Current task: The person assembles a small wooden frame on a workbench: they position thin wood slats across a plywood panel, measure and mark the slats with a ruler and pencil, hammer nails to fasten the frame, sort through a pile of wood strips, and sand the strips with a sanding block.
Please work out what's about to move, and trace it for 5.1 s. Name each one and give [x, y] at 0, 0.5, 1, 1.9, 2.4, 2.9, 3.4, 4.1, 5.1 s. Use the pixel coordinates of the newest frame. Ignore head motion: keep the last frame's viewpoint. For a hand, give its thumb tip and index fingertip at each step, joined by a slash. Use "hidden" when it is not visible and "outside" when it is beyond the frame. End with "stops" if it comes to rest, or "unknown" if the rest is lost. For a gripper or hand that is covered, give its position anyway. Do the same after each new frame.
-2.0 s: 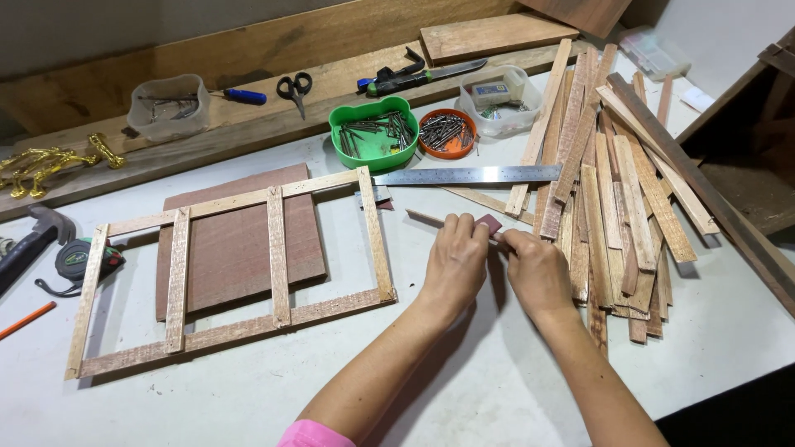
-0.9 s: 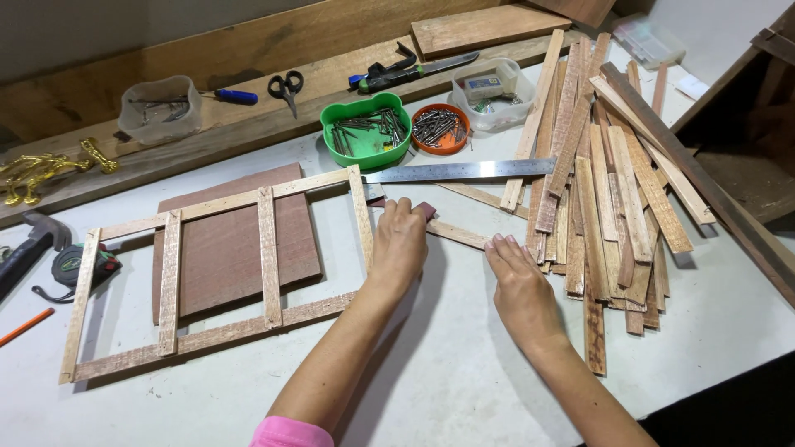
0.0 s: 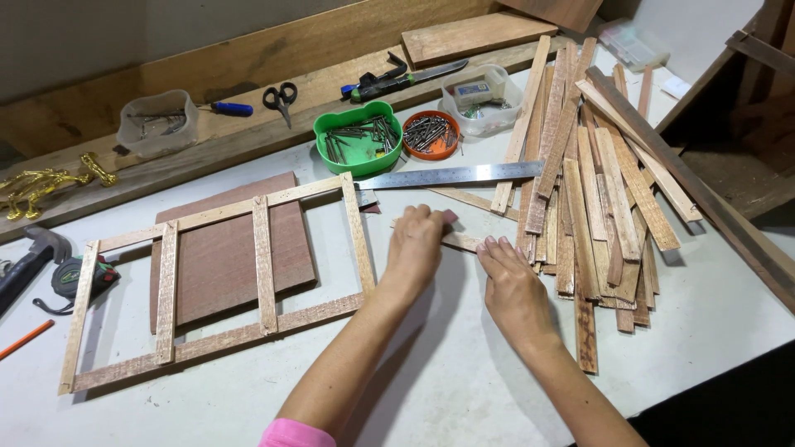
maroon sanding block: [442, 223] [415, 222] [431, 228] [409, 222] [415, 220] [424, 230] [424, 231] [421, 246] [421, 255]
left hand: [427, 230]/[437, 223] [405, 228]/[412, 221] [420, 233]/[430, 226] [401, 223]/[409, 218] [406, 229]/[416, 219] [421, 237]/[419, 233] [424, 237]/[417, 235] [408, 274]/[411, 269] [414, 274]/[413, 271]
right hand: [496, 270]/[479, 248] [496, 270]/[482, 251] [500, 271]/[486, 248] [499, 271]/[485, 250] [495, 270]/[486, 248] [481, 255]/[457, 237] [477, 258]/[441, 238] [435, 282]/[420, 242] [458, 286]/[428, 251]

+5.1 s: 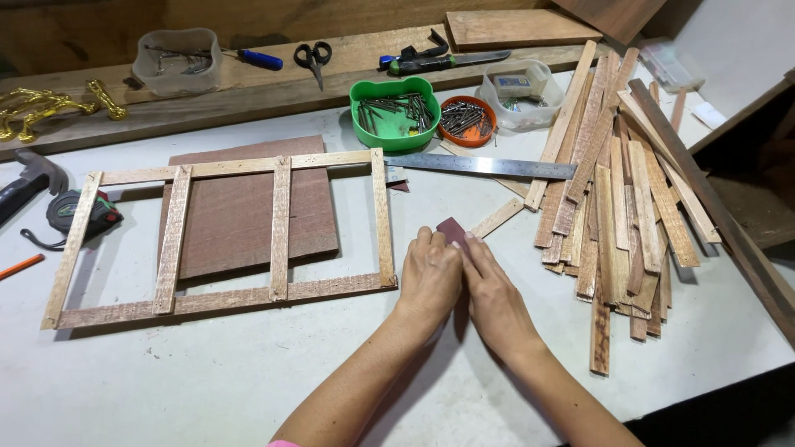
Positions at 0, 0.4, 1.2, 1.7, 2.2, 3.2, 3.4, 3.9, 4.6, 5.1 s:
maroon sanding block: [457, 241] [512, 204] [502, 212] [508, 209] [464, 242] [499, 265] [501, 267] [504, 274] [509, 282] [509, 282]
short thin pale wood slat: [477, 232] [483, 230] [479, 234] [481, 232] [479, 231] [478, 233] [478, 235] [473, 226] [430, 251] [349, 286]
left hand: [445, 259]/[444, 256] [440, 262]/[442, 262] [439, 262]/[442, 265] [439, 260]/[442, 265] [441, 259]/[445, 259] [437, 263]/[442, 260] [439, 261]/[440, 257] [443, 261]/[447, 249] [390, 293]/[393, 274] [306, 329]/[305, 314]
right hand: [490, 277]/[465, 238] [536, 237]/[509, 203] [524, 244]/[504, 210] [532, 246]/[506, 211] [486, 281]/[466, 245] [506, 257]/[491, 240] [481, 249]/[469, 228] [480, 249]/[462, 227] [426, 268]/[404, 252] [343, 303]/[322, 290]

